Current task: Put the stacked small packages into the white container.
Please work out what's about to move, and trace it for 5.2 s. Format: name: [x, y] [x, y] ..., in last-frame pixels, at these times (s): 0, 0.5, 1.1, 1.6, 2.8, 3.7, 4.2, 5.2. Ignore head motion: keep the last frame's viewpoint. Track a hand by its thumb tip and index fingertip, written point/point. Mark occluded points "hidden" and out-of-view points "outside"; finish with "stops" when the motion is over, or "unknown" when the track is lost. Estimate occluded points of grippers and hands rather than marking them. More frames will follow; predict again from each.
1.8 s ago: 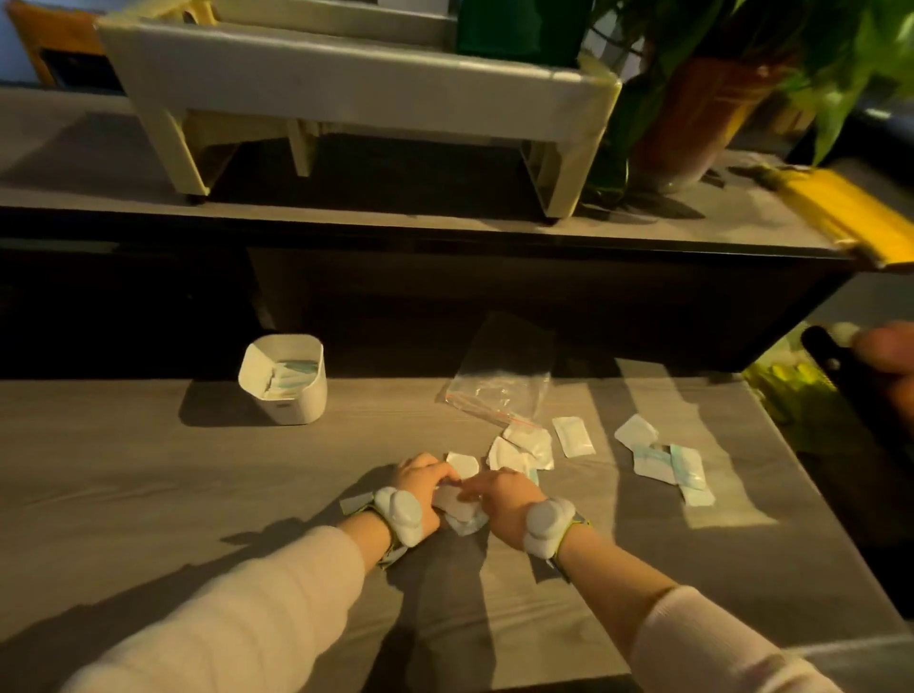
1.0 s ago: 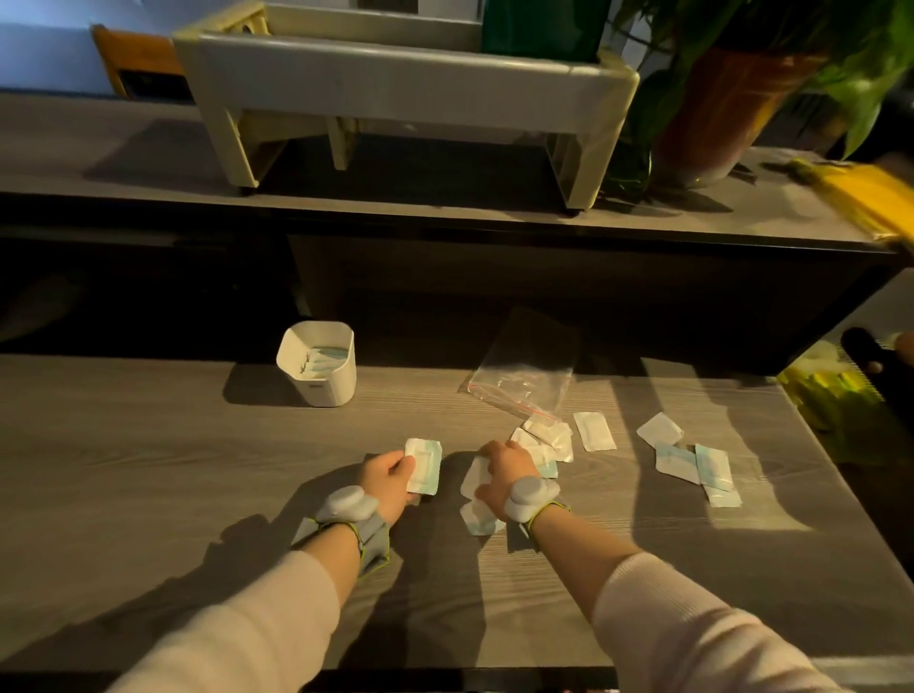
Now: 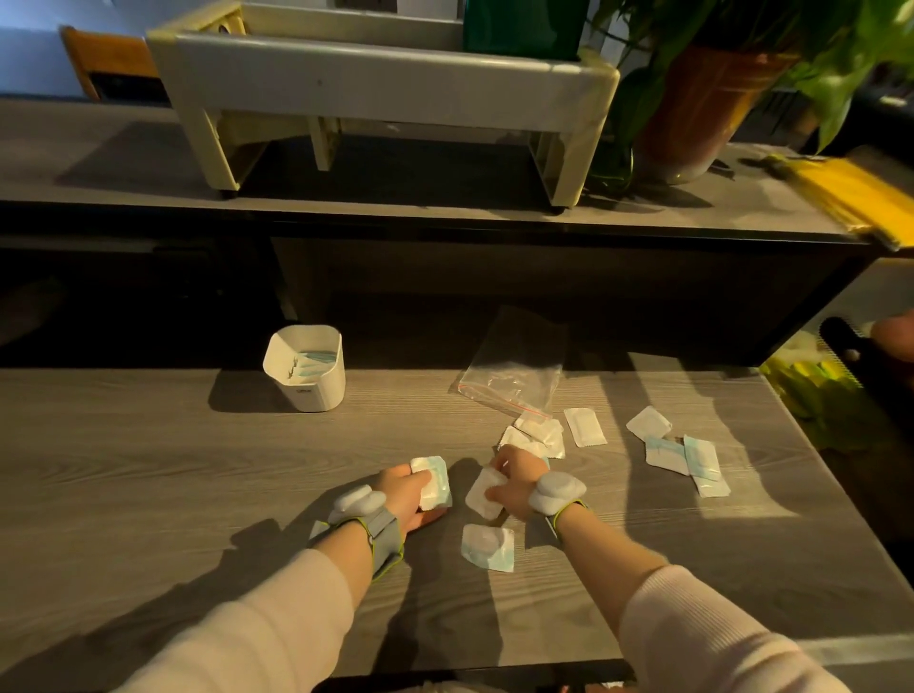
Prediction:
stack of white and teal packets: [431, 481] [440, 463] [431, 467] [448, 471] [485, 473] [476, 461] [509, 455] [490, 458]
small white packet: [484, 493] [445, 461] hidden hidden hidden hidden hidden hidden
small white and teal packet: [488, 547] [488, 547] [486, 546] [462, 471] hidden hidden hidden hidden
small white and teal packet: [520, 444] [520, 444] [520, 444] [520, 444] [502, 466] hidden hidden hidden
small white packet: [538, 427] [538, 427] [538, 427] [538, 427] [538, 427] [541, 439] [518, 448] hidden
left hand: [430, 478]/[434, 471] [436, 443]/[450, 450] [428, 457]/[432, 453] [443, 442]/[465, 456] [489, 448]/[506, 454] [484, 456]/[473, 444] [506, 420]/[525, 437] [500, 452]/[495, 444]
right hand: [489, 490]/[489, 475] [446, 472]/[437, 455] [489, 552]/[488, 519] [472, 471]/[479, 467] [507, 467]/[513, 466] [538, 444]/[544, 448] [519, 436]/[525, 436] [544, 464]/[549, 428]

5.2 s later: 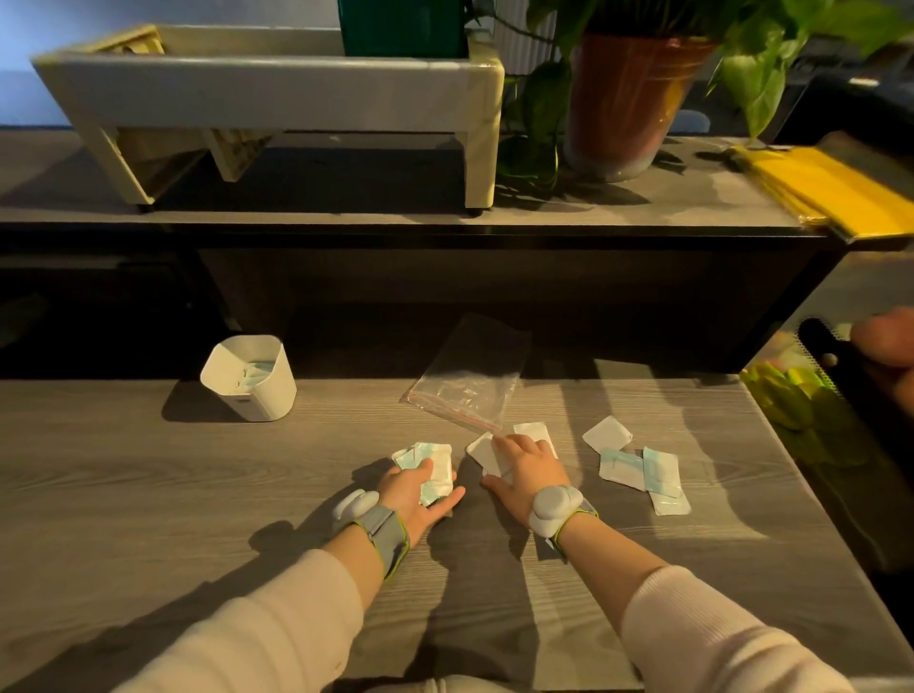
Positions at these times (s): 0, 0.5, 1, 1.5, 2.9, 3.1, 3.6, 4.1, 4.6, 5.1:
stack of white and teal packets: [427, 470] [424, 474] [420, 468] [403, 483] [358, 439] [356, 431] [317, 397] [237, 353] [241, 355] [252, 367]
small white packet: [487, 453] [490, 475] [469, 509] [467, 498] [369, 452] hidden hidden hidden hidden hidden
left hand: [435, 464]/[435, 455] [427, 469]/[434, 460] [422, 442]/[442, 450] [413, 471]/[419, 462] [358, 444]/[369, 429] [363, 434]/[370, 416] [322, 392]/[334, 378] [238, 341]/[257, 340] [221, 357]/[189, 328] [231, 371]/[227, 364]
right hand: [483, 477]/[495, 439] [495, 471]/[498, 469] [438, 474]/[449, 474] [468, 505]/[495, 488] [386, 425]/[386, 407] [383, 420]/[374, 406] [331, 408]/[327, 378] [240, 352]/[241, 316] [241, 346]/[250, 322] [244, 353]/[254, 343]

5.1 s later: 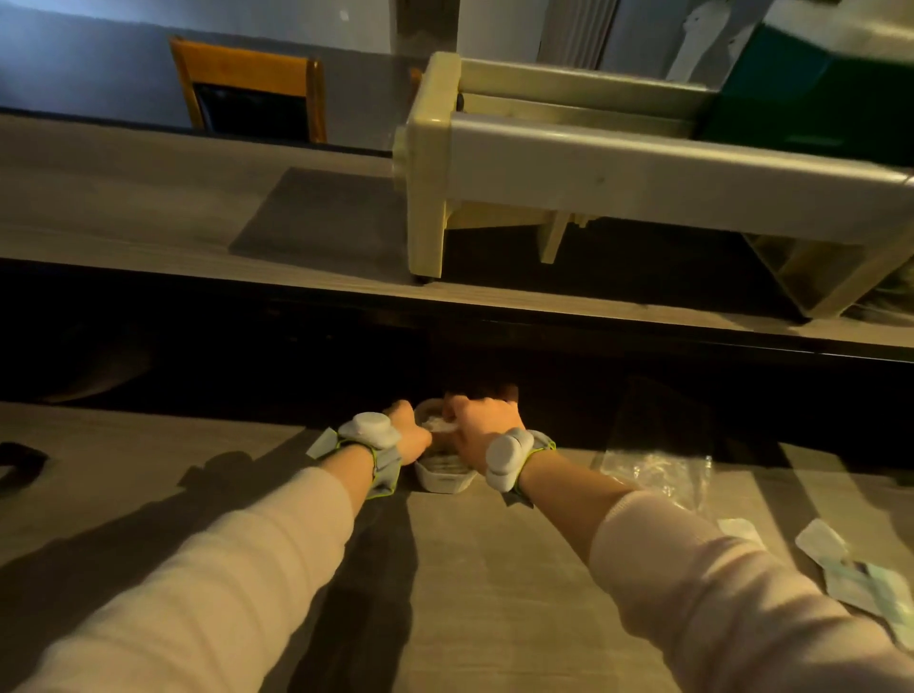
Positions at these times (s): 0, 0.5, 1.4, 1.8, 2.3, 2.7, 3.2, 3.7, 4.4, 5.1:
small white packet: [741, 533] [741, 533] [741, 533] [741, 533] [742, 542] [745, 587] [727, 576] [755, 597] [753, 585] [774, 600]
small white and teal packet: [850, 584] [850, 584] [850, 584] [831, 603] [806, 628] [799, 644] [813, 654] [815, 605] hidden hidden
small white and teal packet: [894, 594] [894, 594] [894, 594] [894, 594] [894, 594] [894, 594] [894, 594] [876, 602] [853, 612] [832, 611]
left hand: [415, 435]/[403, 422] [421, 437]/[411, 420] [609, 491]/[582, 454] [765, 575]/[745, 529] [779, 582]/[757, 539] [774, 605]/[759, 567] [747, 601]/[727, 557] [787, 606]/[790, 578] [784, 590]/[769, 572] [783, 563]/[818, 586]
right hand: [450, 425]/[452, 410] [465, 425]/[458, 415] [658, 494]/[647, 490] [831, 577]/[823, 551] [855, 656]/[801, 604] [828, 665]/[805, 619] [828, 665]/[829, 635] [835, 618]/[853, 618] [845, 639]/[844, 599] [832, 611]/[849, 622]

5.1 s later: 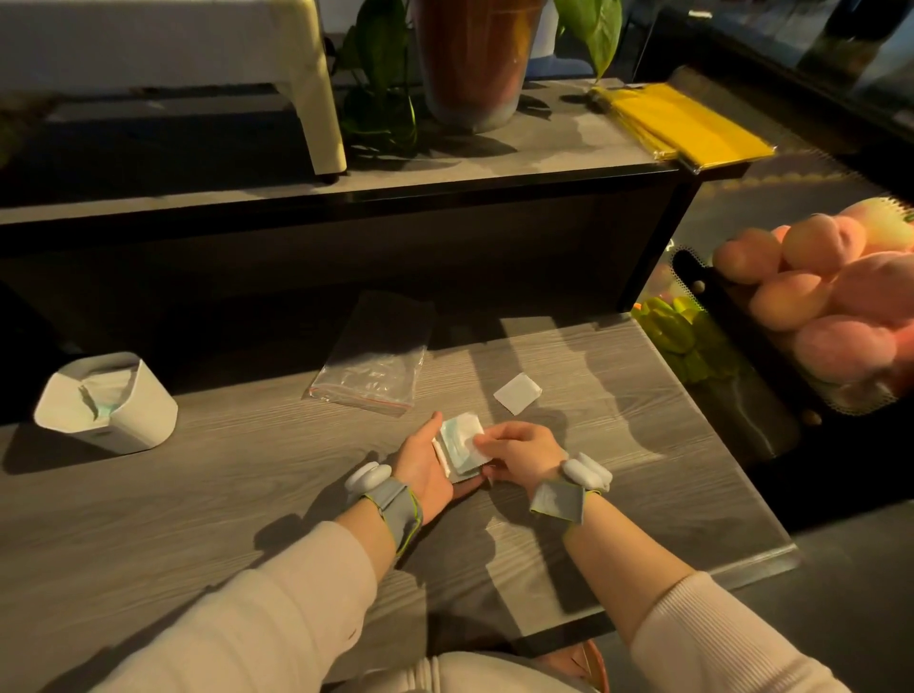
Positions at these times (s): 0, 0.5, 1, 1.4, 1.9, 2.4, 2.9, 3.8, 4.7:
small white packet: [454, 450] [452, 449] [456, 451] [450, 409] [440, 414] [427, 413] [306, 390] [12, 375] [61, 390]
small white packet: hidden [532, 446] [519, 428] [460, 432] hidden hidden hidden hidden hidden
small white square packet: [517, 393] [517, 393] [517, 393] [517, 393] [511, 396] [477, 378] [326, 400] hidden hidden
left hand: [440, 415]/[474, 425] [454, 435]/[463, 430] [457, 423]/[475, 433] [466, 406]/[473, 406] [446, 408]/[448, 398] [420, 387]/[443, 393] [315, 374]/[341, 375] [39, 360]/[68, 353] [109, 413]/[96, 407]
right hand: [475, 441]/[480, 445] [535, 440]/[541, 425] [526, 432]/[533, 447] [457, 438]/[455, 426] [530, 404]/[506, 371] [483, 376]/[488, 380] [308, 400]/[309, 397] [33, 385]/[42, 360] [106, 398]/[113, 355]

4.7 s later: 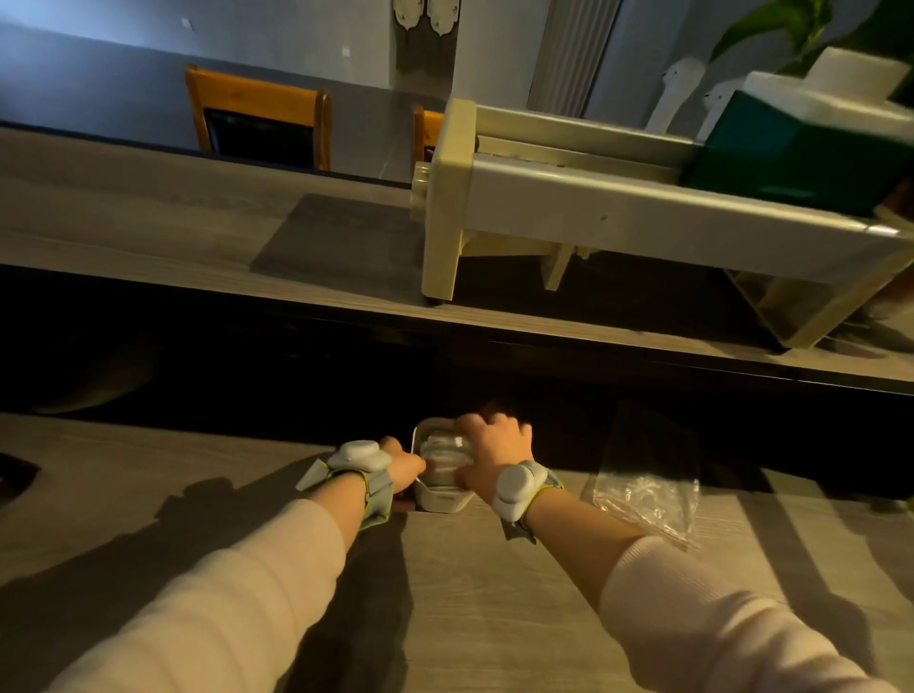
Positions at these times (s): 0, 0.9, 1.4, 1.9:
small white packet: [444, 454] [469, 462] stops
clear plastic zip bag: [647, 479] [647, 479] [647, 479] [651, 531]
left hand: [415, 464]/[386, 447] [447, 424]/[428, 408] [578, 526]/[579, 514] [614, 592]/[585, 555]
right hand: [458, 465]/[460, 422] [521, 459]/[527, 472] [652, 549]/[636, 529] [701, 613]/[721, 584]

